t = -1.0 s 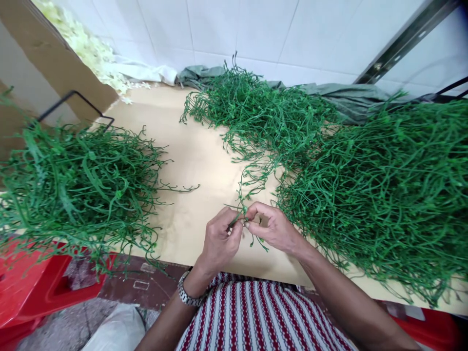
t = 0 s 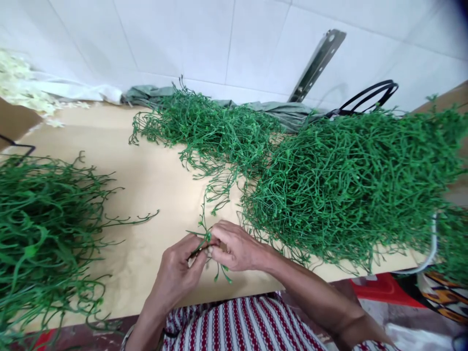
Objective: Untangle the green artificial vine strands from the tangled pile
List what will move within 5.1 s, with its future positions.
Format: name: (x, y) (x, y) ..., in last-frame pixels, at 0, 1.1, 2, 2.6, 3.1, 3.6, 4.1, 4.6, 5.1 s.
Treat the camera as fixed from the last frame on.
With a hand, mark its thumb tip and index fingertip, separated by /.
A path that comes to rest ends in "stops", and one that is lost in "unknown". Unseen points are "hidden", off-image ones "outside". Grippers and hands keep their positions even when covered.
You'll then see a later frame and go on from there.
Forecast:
thin green vine stem: (206, 235) (209, 241) (208, 258) (209, 246) (206, 242) (206, 249) (203, 247) (201, 247) (191, 235)
small green vine sprig: (220, 268) (217, 269) (219, 284) (220, 273) (221, 267) (218, 274) (214, 272) (213, 274) (210, 250)
left hand: (206, 250)/(207, 258) (203, 258)/(206, 266) (204, 277)/(189, 280) (207, 262)/(198, 271) (208, 260)/(197, 270) (211, 263)/(191, 273) (202, 257)/(189, 266) (207, 261)/(202, 268) (195, 251)/(200, 250)
right hand: (215, 249)/(219, 249) (213, 255)/(217, 258) (208, 275)/(218, 271) (208, 262)/(217, 261) (205, 256)/(217, 257) (209, 258)/(222, 257) (210, 256)/(220, 258) (203, 261)/(212, 264) (220, 228)/(218, 239)

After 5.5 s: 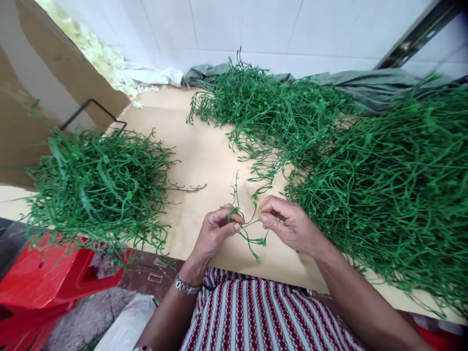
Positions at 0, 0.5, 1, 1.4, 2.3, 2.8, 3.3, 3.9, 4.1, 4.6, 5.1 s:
thin green vine stem: (235, 209) (237, 208) (241, 209) (244, 214) (243, 223) (246, 224) (243, 209) (240, 205) (240, 204) (238, 203) (241, 208)
small green vine sprig: (253, 234) (253, 238) (250, 235) (250, 237) (246, 251) (247, 250) (256, 225) (246, 226) (249, 222) (247, 224) (248, 238)
left hand: (242, 226)/(243, 224) (244, 225)/(239, 222) (245, 224)/(243, 223) (247, 225)/(244, 228) (250, 244)/(242, 248) (246, 238)/(244, 241) (250, 220)/(247, 223) (247, 213)/(242, 215) (246, 213)/(241, 213) (244, 212)/(239, 215) (247, 214)/(239, 219)
right hand: (260, 216)/(265, 223) (244, 226)/(245, 223) (249, 224)/(249, 226) (249, 226)/(250, 230) (250, 241)/(253, 244) (254, 240)/(260, 246) (288, 218)/(280, 221) (249, 233)/(239, 221) (247, 224)/(244, 212) (249, 223)/(250, 230) (247, 230)/(243, 237)

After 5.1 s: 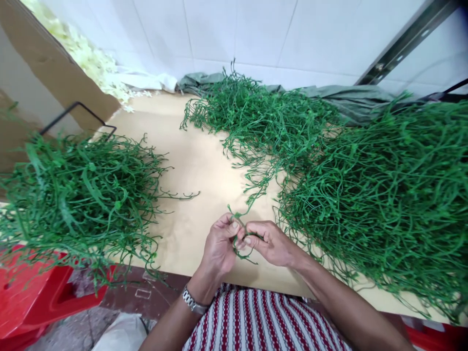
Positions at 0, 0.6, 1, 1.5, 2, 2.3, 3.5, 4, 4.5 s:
thin green vine stem: (237, 215) (240, 220) (233, 213) (245, 226) (240, 224) (221, 210) (190, 189) hidden hidden
small green vine sprig: (245, 247) (249, 252) (242, 245) (243, 254) (236, 265) (255, 234) stops
left hand: (243, 222)/(235, 227) (245, 229)/(237, 230) (239, 223)/(233, 227) (248, 233)/(239, 238) (243, 232)/(235, 239) (222, 218)/(222, 221) (182, 215)/(185, 209) outside/(6, 183) outside
right hand: (243, 238)/(239, 246) (242, 246)/(235, 254) (243, 234)/(242, 243) (248, 247)/(238, 255) (258, 259)/(260, 271) (258, 235)/(267, 244) (258, 238)/(254, 244) unknown

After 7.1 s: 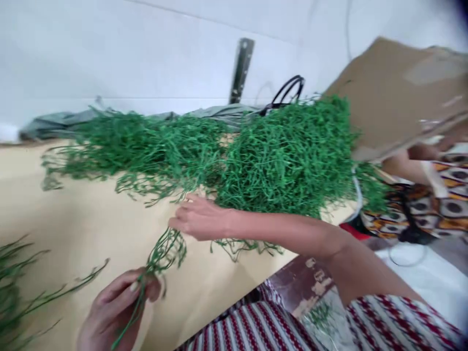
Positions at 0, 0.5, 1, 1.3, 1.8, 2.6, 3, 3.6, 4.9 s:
tangled green vine cluster: (162, 255) (189, 254) (185, 247) (181, 252) (171, 270) (170, 264) (174, 275) (115, 349) (93, 292)
right hand: (182, 223)/(178, 225) (181, 219)/(193, 229) (182, 221)/(192, 229) (187, 228)/(188, 231) (190, 234)/(195, 241) (191, 237)/(194, 244) (183, 244)/(186, 244) (197, 205)/(186, 194) (188, 229)/(193, 231)

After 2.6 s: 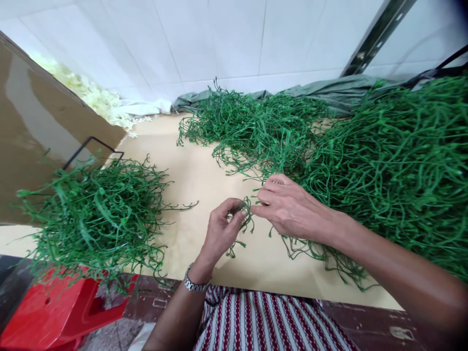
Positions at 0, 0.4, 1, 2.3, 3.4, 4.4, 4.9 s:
tangled green vine cluster: (241, 220) (245, 230) (206, 253) (201, 212) (189, 257) stops
branched green vine sprig: hidden hidden (252, 198) (246, 201) (260, 221) (268, 230) (266, 233)
left hand: (243, 211)/(245, 203) (253, 219)/(256, 195) (214, 231)/(224, 228) (212, 206)/(211, 187) (242, 210)/(244, 213) (254, 226)/(249, 225) (251, 228)/(251, 232)
right hand: (261, 208)/(261, 215) (255, 210)/(255, 211) (270, 183)/(262, 170) (261, 200)/(263, 204) (257, 219)/(253, 218) (250, 226)/(238, 221) (266, 229)/(253, 233)

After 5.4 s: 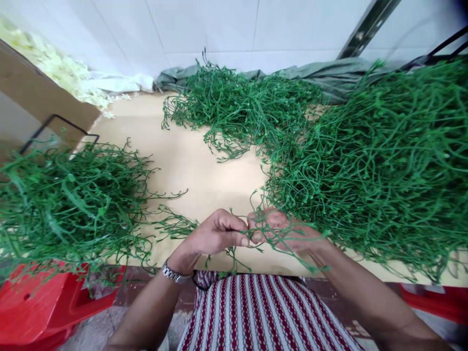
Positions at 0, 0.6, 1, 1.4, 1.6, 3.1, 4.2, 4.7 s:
branched green vine sprig: (266, 235) (243, 249) (228, 195) (242, 205) (227, 194) (217, 205) (261, 211) (257, 208)
left hand: (261, 242)/(234, 255) (257, 244)/(251, 253) (237, 202)/(237, 209) (246, 201)/(243, 210) (240, 201)/(241, 201) (243, 209)/(240, 205) (256, 240)/(245, 242) (261, 238)/(251, 237)
right hand: (253, 229)/(260, 236) (261, 231)/(261, 247) (308, 191)/(295, 193) (245, 215)/(235, 205) (244, 216)/(239, 200) (249, 210)/(242, 204) (251, 236)/(259, 245) (262, 230)/(259, 243)

